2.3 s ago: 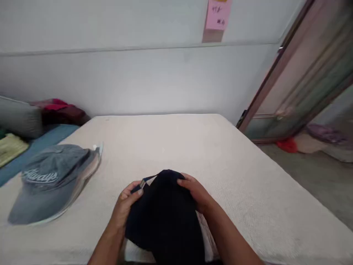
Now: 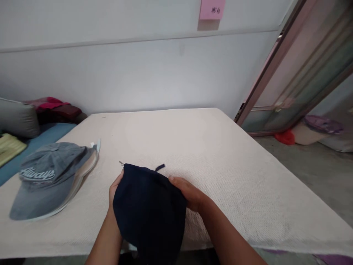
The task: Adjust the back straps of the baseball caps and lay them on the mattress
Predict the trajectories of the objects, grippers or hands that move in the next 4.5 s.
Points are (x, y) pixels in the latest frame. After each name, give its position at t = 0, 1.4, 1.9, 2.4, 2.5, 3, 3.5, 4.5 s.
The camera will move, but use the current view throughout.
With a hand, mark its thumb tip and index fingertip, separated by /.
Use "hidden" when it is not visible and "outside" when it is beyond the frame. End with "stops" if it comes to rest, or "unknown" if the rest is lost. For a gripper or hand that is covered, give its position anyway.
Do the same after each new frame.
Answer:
navy baseball cap: (150, 208) (47, 154) (44, 165) (41, 176) stops
left hand: (129, 170)/(138, 173) (8, 173)/(16, 168) unknown
right hand: (170, 177)/(164, 187) (172, 170)/(171, 171) (169, 173)/(169, 173) (179, 179)/(179, 181) (183, 177)/(181, 183) unknown

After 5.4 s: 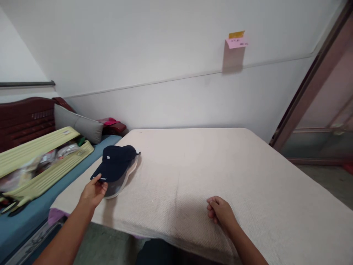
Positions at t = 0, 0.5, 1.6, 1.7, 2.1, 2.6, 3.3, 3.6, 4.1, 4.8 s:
navy baseball cap: (115, 162) (174, 162) (193, 225) (193, 228) (195, 224) (199, 232) (201, 237) stops
left hand: (103, 176)/(101, 176) (171, 182)/(169, 179) (173, 198)/(175, 200) (176, 199)/(179, 201) (184, 199)/(186, 191) (186, 190)/(190, 189) (193, 194)/(193, 197) (192, 194)/(191, 196) (195, 197)/(195, 198) (195, 197)/(195, 197)
right hand: (208, 202)/(208, 203) (207, 188)/(203, 195) (224, 212)/(211, 208) (218, 202)/(210, 201) (209, 189)/(207, 192) (219, 181)/(213, 184) (209, 193)/(210, 198) (207, 194)/(207, 199) (207, 198)/(204, 199) (205, 197)/(203, 203)

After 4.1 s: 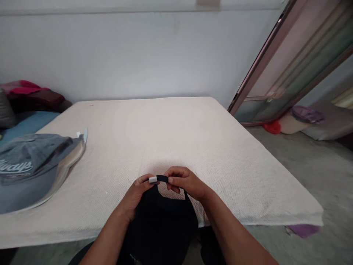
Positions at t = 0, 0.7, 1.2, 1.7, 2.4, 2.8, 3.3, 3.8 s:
left hand: (156, 180)/(156, 181) (155, 180)/(155, 181) (157, 181)/(156, 182) (156, 186)/(156, 183) (160, 188)/(159, 186) (159, 186)/(159, 185) stops
right hand: (169, 180)/(166, 182) (166, 180)/(165, 186) (165, 182)/(166, 187) (165, 185)/(167, 189) (166, 186)/(170, 190) (165, 184)/(168, 189) (166, 185)/(164, 184) (167, 182)/(163, 181)

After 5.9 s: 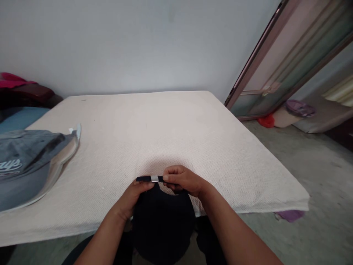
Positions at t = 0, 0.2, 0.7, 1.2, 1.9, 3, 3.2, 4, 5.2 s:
navy baseball cap: (164, 222) (164, 223) (164, 224) (165, 224) (166, 224) (166, 225) (166, 225) (161, 222) (155, 184)
left hand: (156, 185)/(158, 183) (157, 186)/(157, 183) (158, 188)/(159, 186) (158, 187)/(161, 178) (155, 178)/(163, 183) (155, 188)/(160, 184) (154, 188)/(156, 183) (151, 178)/(153, 181) (132, 171)/(134, 165)
right hand: (164, 179)/(166, 185) (163, 183)/(165, 185) (163, 185)/(163, 184) (162, 183)/(156, 179) (158, 182)/(157, 181) (160, 186)/(157, 180) (159, 186)/(156, 180) (159, 180)/(156, 178) (182, 150)/(177, 151)

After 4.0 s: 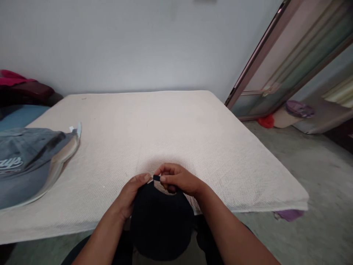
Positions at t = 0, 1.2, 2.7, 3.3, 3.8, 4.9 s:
navy baseball cap: (162, 221) (156, 183) (225, 119) (227, 121) stops
left hand: (152, 177)/(154, 180) (133, 169)/(135, 163) (143, 158)/(150, 153) (134, 160)/(138, 155) (89, 175)/(83, 174) (12, 210)/(6, 214)
right hand: (161, 179)/(157, 177) (183, 149)/(178, 150) (248, 125)/(244, 125) (244, 139)/(247, 137) (221, 154)/(220, 153) (214, 156)/(216, 154)

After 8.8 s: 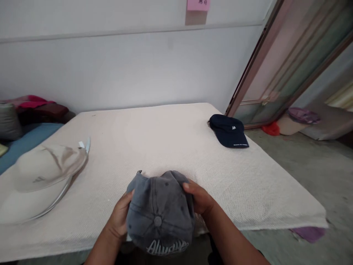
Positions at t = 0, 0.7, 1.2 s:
gray "Always" baseball cap: (161, 212) (156, 221) (159, 224)
left hand: (140, 191)/(140, 187) (143, 199)/(144, 190) (148, 190)/(150, 188)
right hand: (183, 186)/(171, 184) (171, 172)/(165, 174) (176, 171)/(170, 171)

